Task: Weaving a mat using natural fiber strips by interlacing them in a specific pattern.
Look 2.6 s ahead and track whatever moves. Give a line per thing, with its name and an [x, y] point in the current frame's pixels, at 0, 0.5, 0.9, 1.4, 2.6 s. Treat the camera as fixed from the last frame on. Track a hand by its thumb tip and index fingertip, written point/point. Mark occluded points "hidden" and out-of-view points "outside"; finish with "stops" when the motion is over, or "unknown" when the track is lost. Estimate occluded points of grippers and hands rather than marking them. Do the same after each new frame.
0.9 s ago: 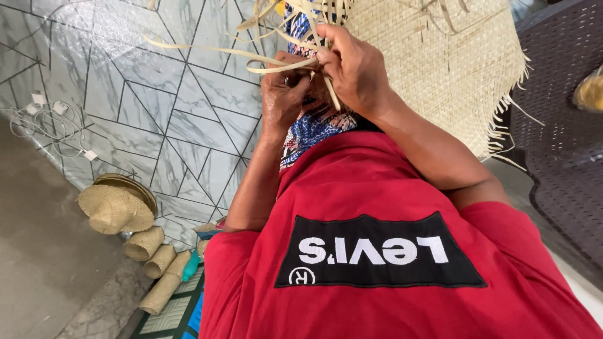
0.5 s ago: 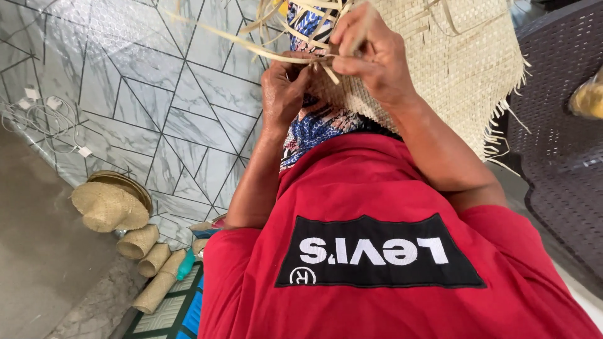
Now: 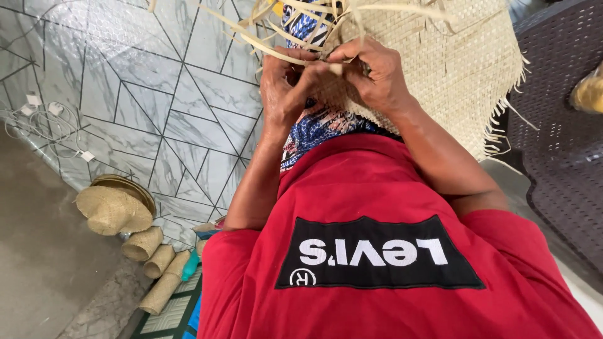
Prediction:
woven straw mat with loose strips: [422, 62] [400, 59] [420, 62] [412, 55] [414, 55]
left hand: [320, 66]/[312, 64] [305, 38]/[298, 60] [307, 70]/[306, 62] [304, 67]/[305, 66] [300, 65]/[295, 61]
right hand: [342, 66]/[334, 61] [499, 14]/outside [391, 37]/[379, 45] [323, 46]/[318, 49] [312, 55]/[308, 53]

